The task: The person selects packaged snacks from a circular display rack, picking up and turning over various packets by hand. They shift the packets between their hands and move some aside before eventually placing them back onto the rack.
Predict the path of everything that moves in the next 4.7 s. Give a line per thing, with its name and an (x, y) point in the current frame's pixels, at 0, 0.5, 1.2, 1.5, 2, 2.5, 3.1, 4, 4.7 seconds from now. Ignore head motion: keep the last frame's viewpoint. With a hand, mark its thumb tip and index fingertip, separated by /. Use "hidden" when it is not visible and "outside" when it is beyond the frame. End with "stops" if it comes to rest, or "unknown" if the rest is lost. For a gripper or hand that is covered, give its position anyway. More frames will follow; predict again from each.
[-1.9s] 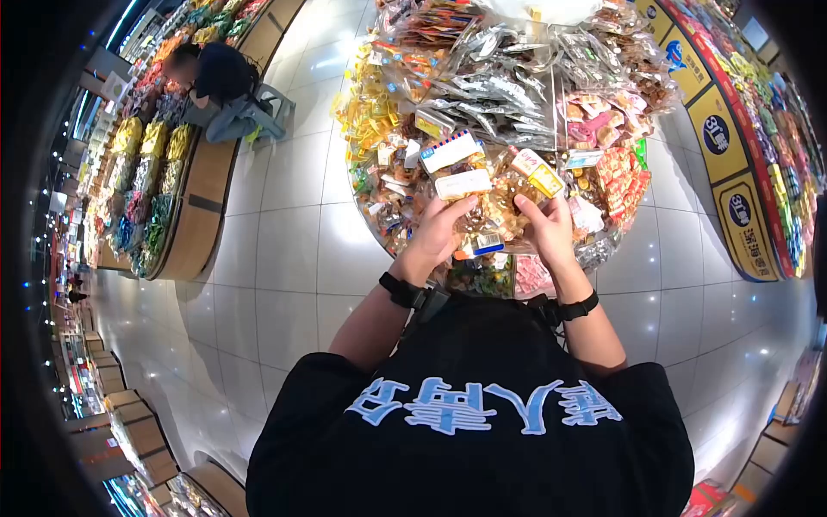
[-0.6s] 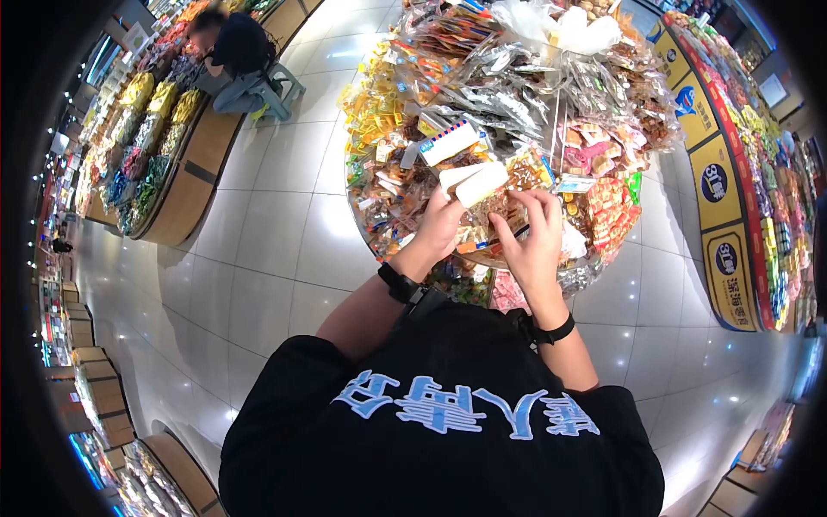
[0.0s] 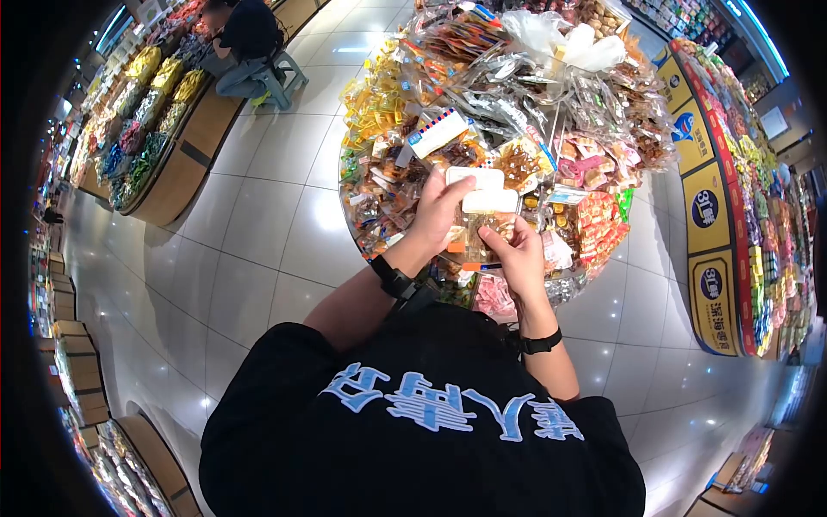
bunch of clear snack packets with white tops and orange-blue ends: (486, 225) (551, 229) (550, 229) (550, 229) (572, 217) (489, 226) (544, 238) (554, 237) (570, 268)
bunch of brown snack packets with checkered white header: (447, 153) (452, 166) (476, 190) (479, 188) (464, 178) (460, 174) (470, 193) (496, 221) (475, 209)
left hand: (469, 178)/(469, 161) (460, 182)/(455, 151) (478, 213)/(481, 181) (475, 208)/(478, 176) (464, 199)/(465, 166) (476, 210)/(479, 182) (480, 221)/(484, 191) (500, 245)/(502, 205) (464, 222)/(459, 182)
right hand: (484, 230)/(487, 216) (547, 240)/(555, 217) unknown

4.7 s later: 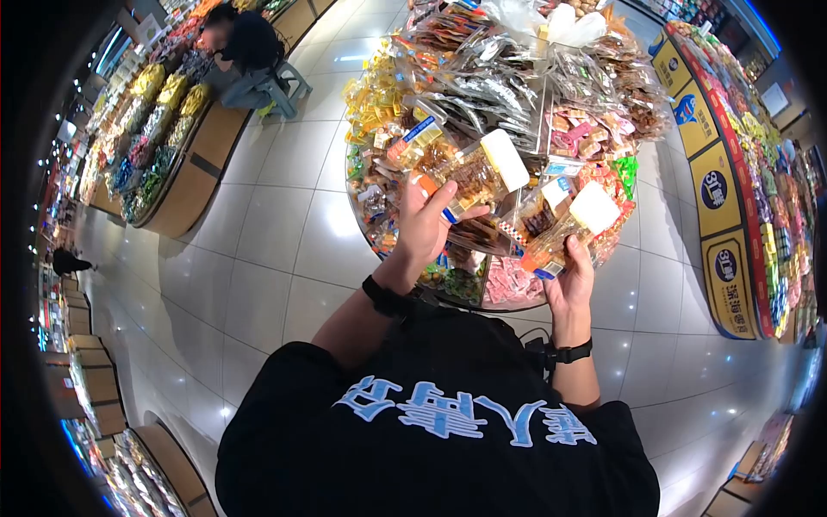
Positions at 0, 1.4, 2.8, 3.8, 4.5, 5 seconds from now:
bunch of clear snack packets with white tops and orange-blue ends: (569, 230) (442, 227) (378, 342) (368, 341) (366, 185) (374, 190)
bunch of brown snack packets with checkered white header: (465, 173) (313, 171) hidden hidden hidden hidden
left hand: (454, 185)/(448, 150) (308, 183)/(321, 160) (361, 320)/(371, 284) (364, 345)/(375, 329) (367, 188)/(366, 185) (390, 192)/(379, 188)
right hand: (574, 236)/(563, 215) (443, 229)/(448, 211) (397, 352)/(406, 323) (372, 343)/(382, 334) (370, 253)/(391, 250) (393, 239)/(407, 238)

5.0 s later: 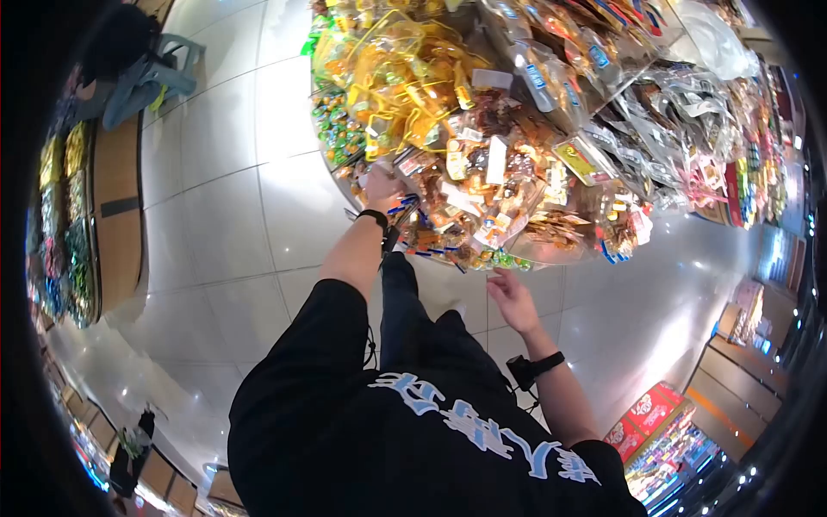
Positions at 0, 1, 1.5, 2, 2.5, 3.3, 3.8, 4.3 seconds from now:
small clear packet of brown snack: hidden (348, 204) (348, 204) (348, 204) (348, 204) (347, 218) (343, 222) (395, 183)
left hand: (409, 178)/(386, 171) (362, 264)/(355, 256) (306, 245)/(305, 240) (296, 213)/(296, 215) (308, 185)/(309, 189) (312, 188)/(311, 189) (324, 215)/(322, 217) (399, 179)/(406, 181)
right hand: (491, 285)/(497, 270) (401, 273)/(405, 257) (329, 263)/(340, 259) (324, 238)/(324, 238) (331, 215)/(327, 216) (347, 223)/(344, 226) (341, 252)/(337, 245) (383, 322)/(385, 312)

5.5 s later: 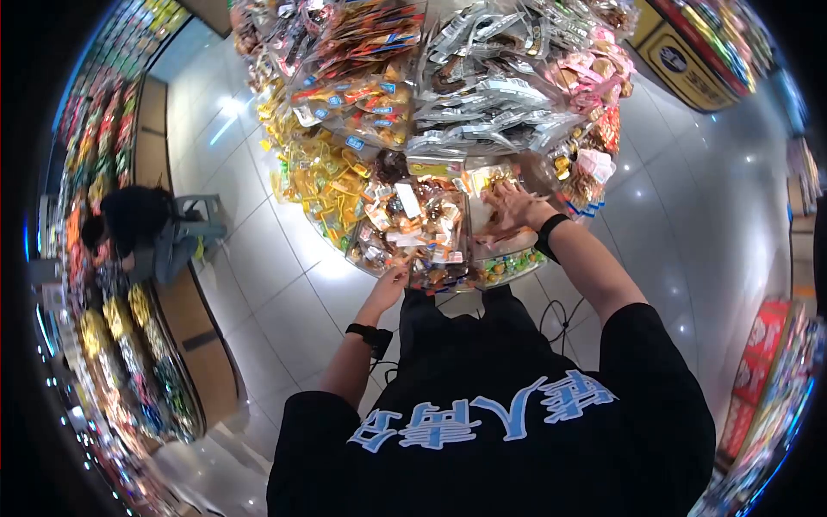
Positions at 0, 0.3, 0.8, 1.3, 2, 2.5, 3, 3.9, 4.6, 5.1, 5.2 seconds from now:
bunch of clear snack packets with white tops and orange-blue ends: (499, 225) (499, 232) (505, 215) (531, 182) (545, 178) (546, 177) (525, 191) (560, 201) (579, 190) (541, 233) (539, 235)
bunch of snack packets with yellow, white and blue labels: (488, 181) (488, 181) (488, 181) (491, 188) (495, 199) (478, 199) (483, 197) (483, 202) (485, 206) (477, 186) (478, 185)
left hand: (406, 277)/(408, 271) (436, 283)/(441, 277) (486, 244)/(490, 238) (519, 232)/(496, 225) (513, 215)/(504, 204) (495, 220)/(485, 207) (515, 230)/(495, 209) (508, 234)/(498, 201) (514, 234)/(500, 205) (508, 215)/(505, 194) (512, 220)/(508, 192)
right hand: (494, 240)/(487, 198) (507, 248)/(495, 218) (508, 212)/(505, 207) (545, 190)/(542, 181) (548, 193)/(546, 186) (548, 190)/(542, 187) (519, 200)/(521, 180) (578, 195)/(546, 188) (568, 199)/(567, 183) (542, 264)/(542, 216) (542, 257)/(542, 214)

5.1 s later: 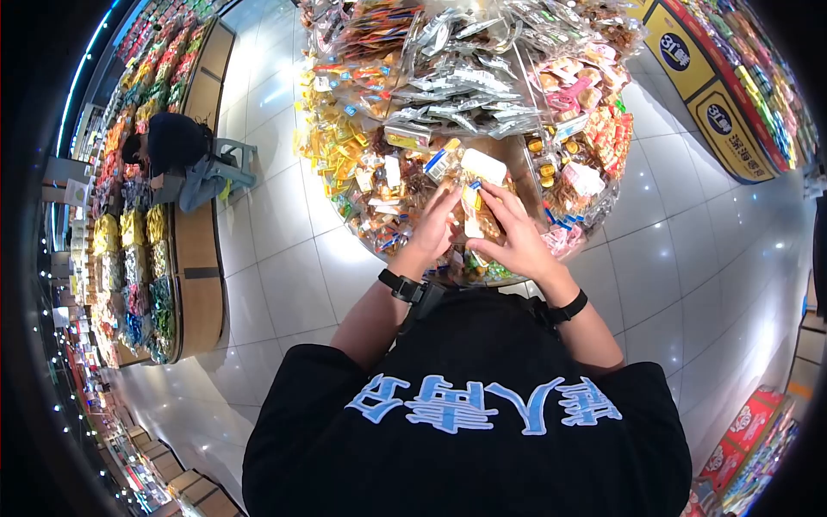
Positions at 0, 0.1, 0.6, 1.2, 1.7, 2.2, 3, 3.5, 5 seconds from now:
bunch of clear snack packets with white tops and orange-blue ends: (486, 213) (483, 214) (535, 197) (531, 219) (554, 225) (548, 236) (532, 236) (543, 252) (533, 251)
bunch of snack packets with yellow, white and blue labels: (460, 174) (458, 173) (469, 189) (470, 168) (490, 190) (501, 191) (480, 196) (424, 196) (437, 197)
left hand: (458, 190)/(465, 174) (458, 193)/(466, 172) (470, 202)/(471, 178) (472, 183)/(474, 168) (499, 203)/(492, 183) (507, 207)/(504, 191) (495, 224)/(487, 192) (430, 219)/(422, 188) (445, 213)/(448, 212)
right hand: (476, 239)/(484, 194) (479, 233)/(486, 192) (528, 197)/(525, 186) (536, 224)/(530, 207) (562, 219)/(546, 207) (556, 231)/(543, 217) (555, 263)/(551, 257) (543, 256)/(548, 233) (558, 251)/(548, 233)

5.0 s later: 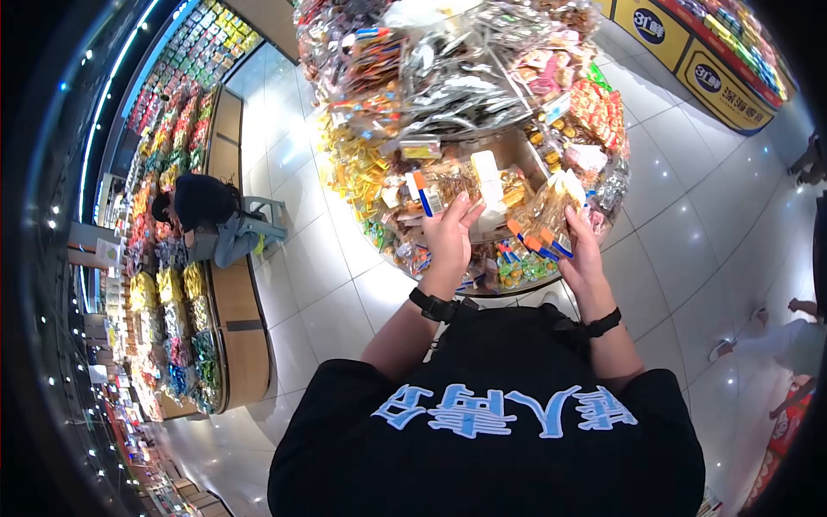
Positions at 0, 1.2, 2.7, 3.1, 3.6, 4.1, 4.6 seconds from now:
bunch of clear snack packets with white tops and orange-blue ends: (548, 217) (619, 228) (466, 260) (464, 249) (464, 250) (455, 263) (455, 263)
left hand: (462, 197)/(465, 196) (610, 226)/(603, 216) (379, 345)/(384, 341) (373, 350)/(380, 348) (375, 345)/(381, 342) (377, 335)/(384, 332) (384, 306)/(394, 301)
right hand: (570, 210)/(558, 198) (624, 224)/(620, 205) (474, 247)/(476, 250) (474, 238)/(474, 236) (482, 235)/(480, 239) (477, 254)/(475, 260) (497, 204)/(501, 194)

